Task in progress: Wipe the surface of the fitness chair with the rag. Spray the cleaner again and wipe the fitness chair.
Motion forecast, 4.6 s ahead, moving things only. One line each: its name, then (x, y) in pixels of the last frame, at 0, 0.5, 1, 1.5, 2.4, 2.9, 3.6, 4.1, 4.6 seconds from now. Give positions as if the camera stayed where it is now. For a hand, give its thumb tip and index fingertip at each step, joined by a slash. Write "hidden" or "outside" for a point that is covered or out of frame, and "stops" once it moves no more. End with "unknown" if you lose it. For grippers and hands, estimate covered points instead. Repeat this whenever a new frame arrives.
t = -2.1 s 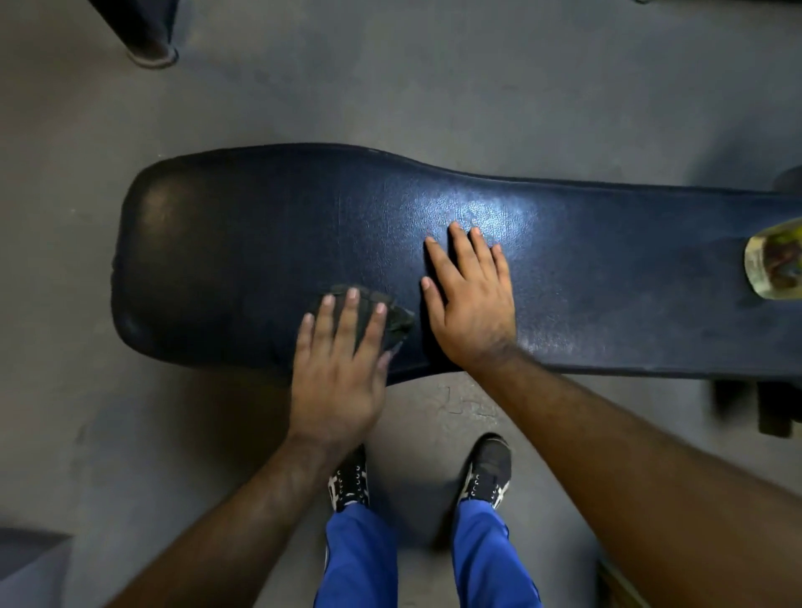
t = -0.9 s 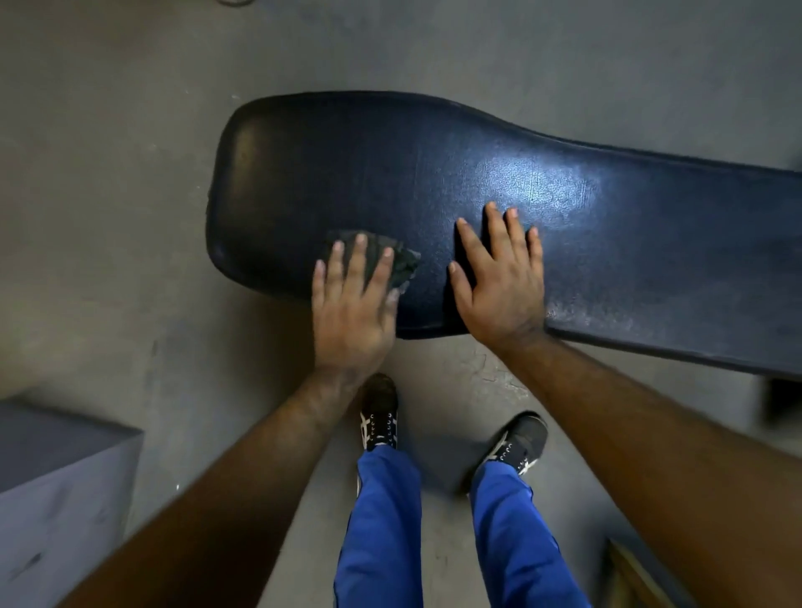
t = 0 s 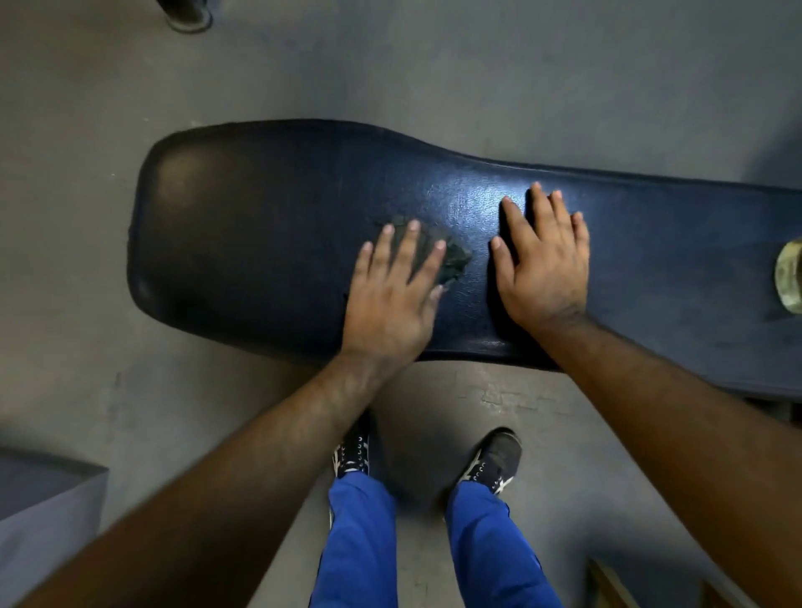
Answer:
dark green folded rag: (420, 256) (441, 185) (476, 291) (515, 183) (579, 255) (600, 201) (586, 234) stops
spray bottle of yellow cleaner with blue trigger head: (791, 276) (791, 276) (791, 276) (791, 276) (791, 276) (791, 276) (791, 276) (700, 240) (698, 282)
left hand: (436, 289)/(433, 244) (470, 202)/(450, 166) (498, 317)/(492, 272) (550, 204)/(532, 166) (600, 286)/(595, 244) (633, 230)/(613, 193) outside outside/(801, 199) (727, 220)/(700, 208)
right hand: (498, 237)/(514, 201) (552, 237)/(554, 202) (566, 267)/(577, 228) (636, 238)/(646, 201) (677, 293)/(670, 251) (674, 289)/(673, 241) outside outside outside

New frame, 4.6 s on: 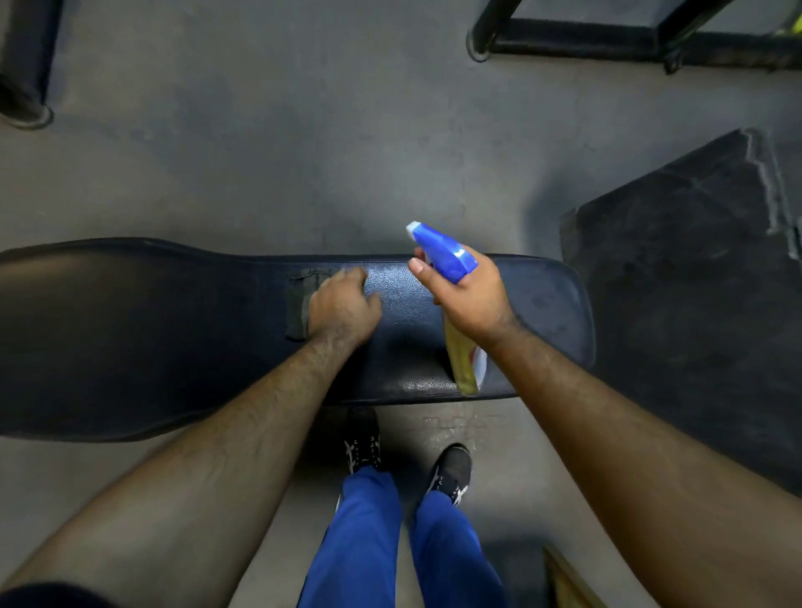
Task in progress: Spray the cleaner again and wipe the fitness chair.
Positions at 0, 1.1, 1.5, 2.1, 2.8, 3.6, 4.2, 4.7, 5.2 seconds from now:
spray bottle of yellow cleaner with blue trigger head: (459, 313) (497, 366) (545, 373) (589, 402) (553, 452) (465, 415) (424, 468) (299, 410) (168, 339)
left hand: (373, 294)/(364, 286) (441, 316)/(425, 285) (494, 325)/(476, 293) (532, 337)/(512, 303) (480, 335)/(469, 305) (399, 349)/(381, 318) (368, 385)/(362, 347) (309, 432)/(312, 399) (226, 353)/(217, 346)
right hand: (408, 261)/(418, 265) (462, 301)/(476, 314) (522, 309)/(532, 319) (576, 345)/(575, 355) (530, 390)/(540, 407) (444, 356)/(452, 372) (394, 407)/(411, 421) (285, 375)/(275, 362) (108, 346)/(153, 313)

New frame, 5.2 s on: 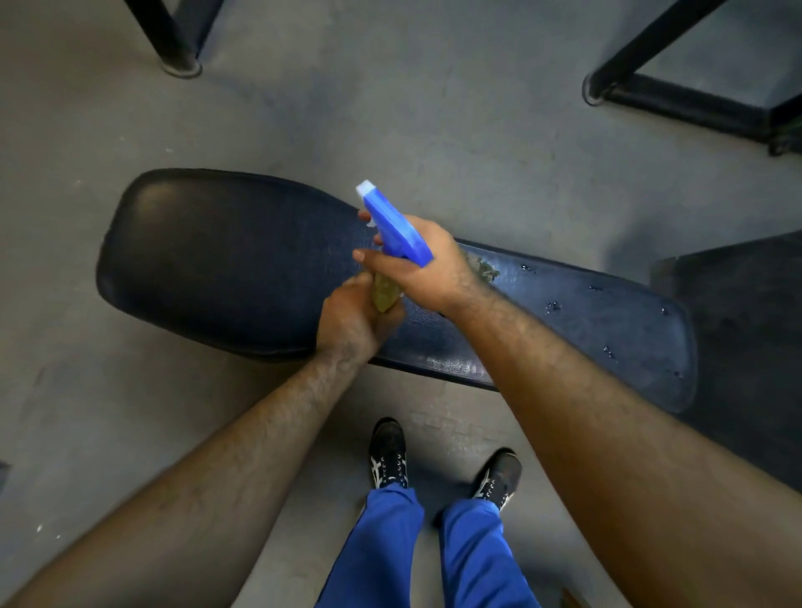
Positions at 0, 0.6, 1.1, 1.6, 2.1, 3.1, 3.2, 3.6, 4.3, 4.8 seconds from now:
dark green folded rag: (479, 268) (479, 268) (479, 268) (451, 271) (470, 281) (503, 334) (513, 332) (513, 356) (532, 322) (564, 290)
left hand: (399, 295)/(388, 288) (401, 305)/(385, 308) (446, 335)/(434, 324) (438, 339)/(416, 307) (437, 332)/(416, 304) (435, 334)/(427, 307) (442, 332)/(434, 306) (477, 310)/(476, 288) (490, 304)/(482, 278) (490, 304)/(482, 276)
right hand: (355, 254)/(374, 239) (420, 306)/(431, 274) (468, 314)/(469, 309) (430, 293)/(430, 260) (456, 306)/(445, 279) (486, 354)/(482, 322) (487, 343)/(497, 314) (485, 378)/(482, 346) (525, 339)/(514, 311) (543, 291)/(554, 268)

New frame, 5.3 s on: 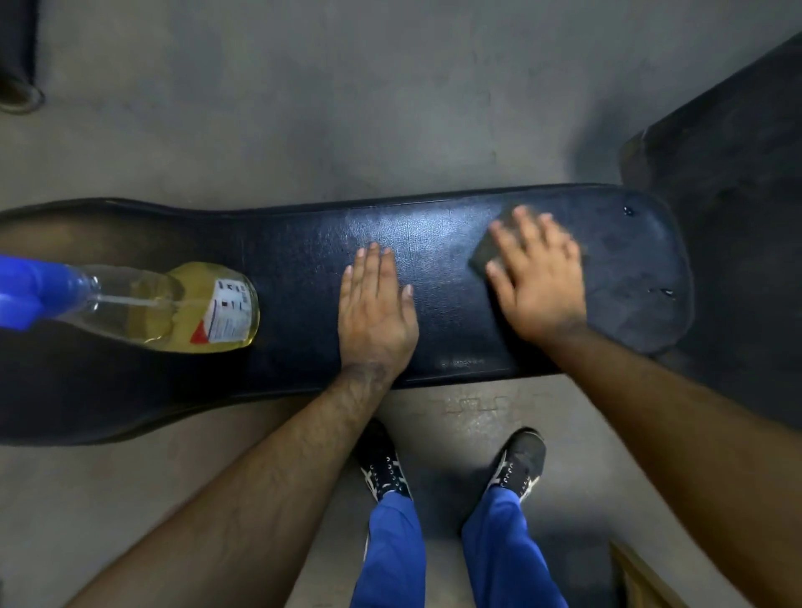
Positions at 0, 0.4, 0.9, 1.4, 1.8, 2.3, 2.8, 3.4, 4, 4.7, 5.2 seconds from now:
dark green folded rag: (520, 247) (543, 295) (559, 308) (541, 220) (598, 210) (568, 281) (648, 299) (662, 251) (619, 211) (663, 229) (568, 300)
left hand: (403, 286)/(382, 252) (428, 288)/(413, 252) (480, 251)/(467, 217) (483, 253)/(466, 217) (483, 252)/(466, 218) (487, 256)/(469, 223) (546, 273)/(541, 240) (558, 245)/(544, 207) (560, 244)/(543, 206) (558, 244)/(542, 207) (481, 259)/(474, 226)
right hand: (491, 262)/(501, 223) (502, 308)/(522, 272) (535, 334)/(525, 295) (518, 252)/(505, 217) (570, 230)/(570, 195) (540, 317)/(531, 273) (606, 320)/(623, 280) (625, 261)/(636, 230) (590, 244)/(589, 201) (633, 249)/(640, 212) (542, 332)/(538, 290)

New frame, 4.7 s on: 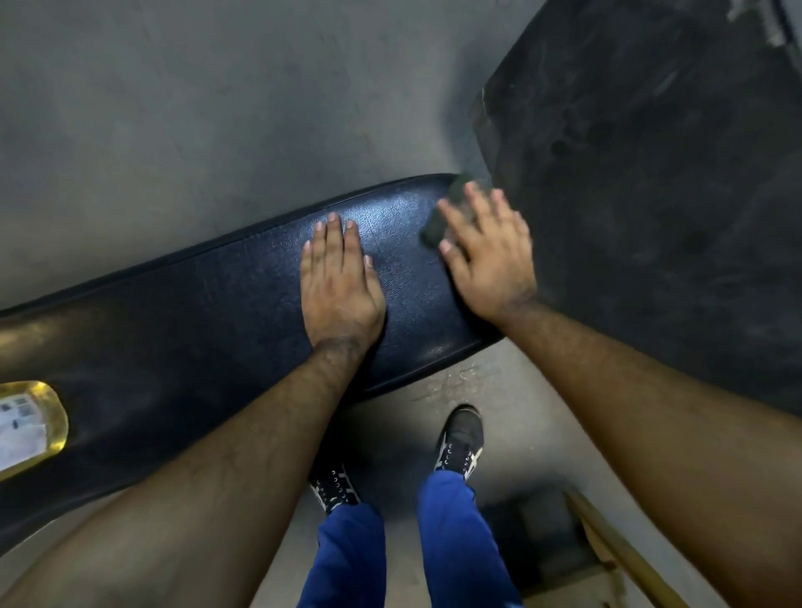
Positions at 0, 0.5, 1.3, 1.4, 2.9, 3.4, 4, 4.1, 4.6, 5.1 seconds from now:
dark green folded rag: (469, 216) (386, 315) (312, 225) (302, 240) (213, 322) (213, 255) (158, 289) (150, 303) (131, 354) (206, 363)
left hand: (363, 259)/(343, 222) (279, 299)/(267, 264) (259, 313)/(245, 275) (256, 313)/(242, 277) (168, 373)/(135, 337) (164, 372)/(122, 341) (140, 402)/(101, 373) (145, 402)/(107, 373) (139, 440)/(100, 412) (134, 461)/(103, 425)
right hand: (444, 244)/(445, 201) (368, 354)/(356, 311) (279, 251)/(283, 216) (281, 274)/(273, 238) (200, 364)/(190, 318) (182, 291)/(188, 248) (145, 332)/(137, 290) (148, 339)/(128, 303) (126, 400)/(105, 361) (186, 400)/(191, 349)

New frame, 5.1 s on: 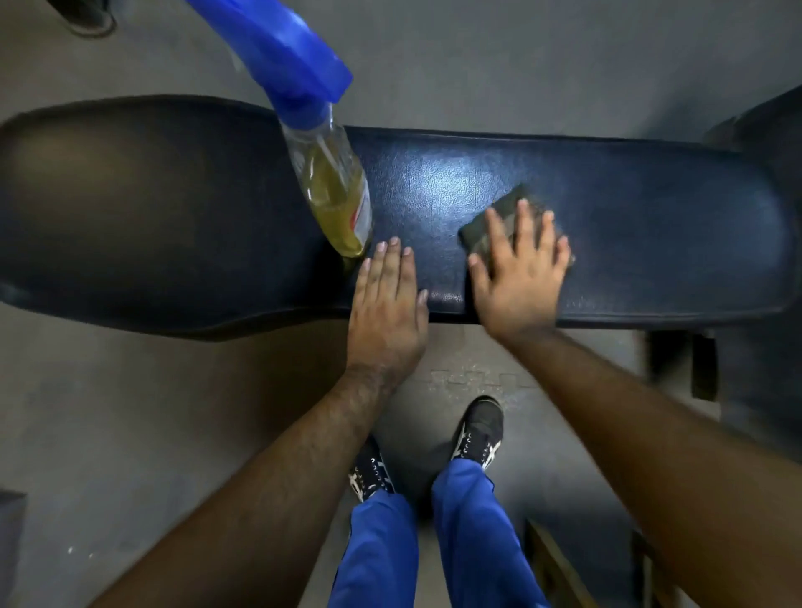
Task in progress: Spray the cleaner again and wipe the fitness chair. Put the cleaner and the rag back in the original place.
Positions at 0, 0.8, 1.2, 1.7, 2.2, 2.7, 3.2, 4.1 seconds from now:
dark green folded rag: (513, 231) (447, 215) (411, 177) (366, 201) (386, 272) (464, 373) outside outside
spray bottle of yellow cleaner with blue trigger head: (321, 157) (321, 157) (303, 134) (204, 135) (232, 188) (341, 215) hidden outside
left hand: (419, 291)/(402, 250) (366, 251)/(317, 245) (347, 192)/(321, 189) (265, 188)/(235, 180) (285, 251)/(259, 245) (375, 320)/(343, 305) outside outside
right hand: (477, 258)/(496, 216) (419, 243)/(426, 200) (380, 206)/(377, 162) (327, 239)/(338, 190) (379, 325)/(357, 258) (462, 347)/(451, 349) outside outside

